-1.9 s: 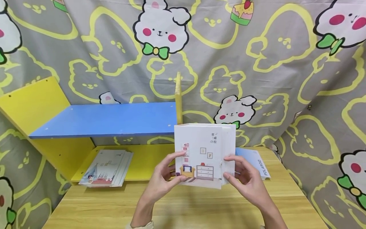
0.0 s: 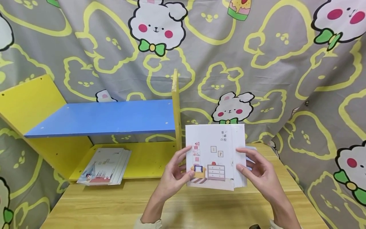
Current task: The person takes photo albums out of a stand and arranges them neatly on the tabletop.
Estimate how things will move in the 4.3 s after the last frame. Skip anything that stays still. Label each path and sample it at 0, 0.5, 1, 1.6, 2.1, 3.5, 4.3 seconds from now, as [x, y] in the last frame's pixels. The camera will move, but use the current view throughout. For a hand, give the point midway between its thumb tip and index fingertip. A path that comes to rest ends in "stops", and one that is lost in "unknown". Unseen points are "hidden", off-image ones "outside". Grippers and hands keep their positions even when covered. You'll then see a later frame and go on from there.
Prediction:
stack of white albums with room illustration: [214, 156] [215, 158] [216, 159] [217, 160] [217, 161] [217, 172] [219, 180]
left hand: [192, 161] [193, 162] [194, 160] [196, 161] [197, 162] [198, 175] [200, 183]
right hand: [239, 160] [237, 160] [237, 160] [236, 160] [237, 160] [234, 172] [235, 179]

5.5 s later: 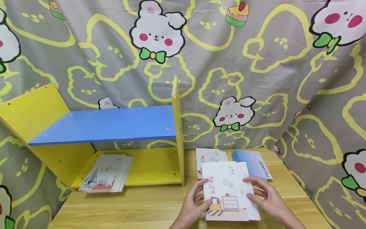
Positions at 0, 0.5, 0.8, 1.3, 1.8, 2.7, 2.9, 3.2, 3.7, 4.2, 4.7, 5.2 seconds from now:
stack of white albums with room illustration: [229, 190] [234, 191] [236, 191] [241, 191] [247, 190] [257, 194] [258, 195] [261, 195] [266, 197] [269, 201] [271, 203] [272, 206]
left hand: [211, 192] [215, 193] [218, 193] [222, 193] [228, 192] [238, 197] [239, 197] [241, 198] [247, 201] [250, 205] [252, 207] [254, 210]
right hand: [246, 189] [251, 189] [253, 190] [259, 190] [265, 190] [276, 193] [278, 194] [281, 194] [286, 197] [288, 199] [291, 203] [290, 204]

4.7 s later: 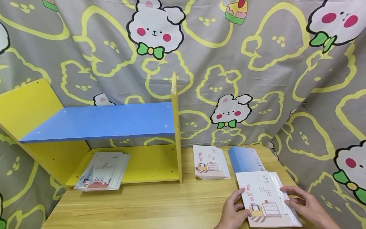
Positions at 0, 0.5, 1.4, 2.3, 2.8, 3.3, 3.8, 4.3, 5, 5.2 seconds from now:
left hand: [249, 203] [251, 205] [253, 207] [253, 207] [253, 207] [253, 207] [250, 204] [242, 199] [236, 192] [234, 191]
right hand: [286, 198] [285, 199] [284, 201] [285, 203] [285, 204] [284, 202] [279, 193] [272, 188] [264, 181] [259, 179]

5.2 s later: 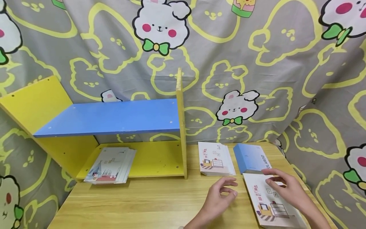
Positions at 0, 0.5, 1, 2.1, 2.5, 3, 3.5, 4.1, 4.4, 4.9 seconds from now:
left hand: [238, 188] [230, 183] [216, 181] [192, 175] [185, 174] [174, 170] [163, 165] [157, 162] [152, 161] [145, 160]
right hand: [265, 177] [258, 172] [250, 170] [234, 166] [226, 166] [219, 164] [215, 162] [214, 162] [210, 163] [198, 164]

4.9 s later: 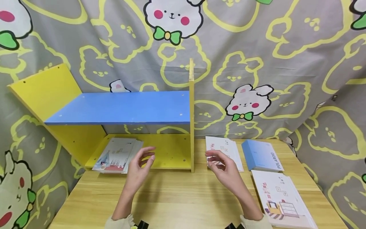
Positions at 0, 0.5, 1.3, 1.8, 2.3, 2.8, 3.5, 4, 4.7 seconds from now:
left hand: [154, 153] [143, 151] [124, 151] [114, 152] [104, 155] [101, 158] [90, 161] [91, 165] [94, 166]
right hand: [207, 159] [195, 160] [182, 162] [175, 163] [168, 165] [162, 167] [153, 170] [146, 171] [140, 172]

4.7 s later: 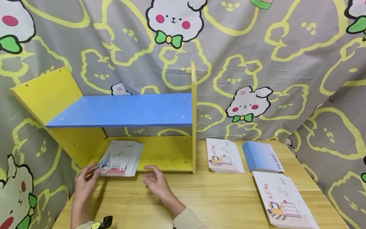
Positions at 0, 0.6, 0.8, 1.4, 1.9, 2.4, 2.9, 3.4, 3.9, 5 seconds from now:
stack of albums with blue and red illustration: [120, 158] [120, 158] [120, 158] [120, 158] [121, 158] [121, 158] [121, 158] [120, 160] [122, 159] [133, 155]
left hand: [95, 169] [97, 169] [98, 168] [100, 167] [103, 165] [103, 166] [103, 167] [103, 168] [105, 168] [115, 164]
right hand: [142, 175] [138, 173] [137, 172] [134, 173] [131, 171] [131, 171] [130, 171] [130, 174] [132, 174] [147, 171]

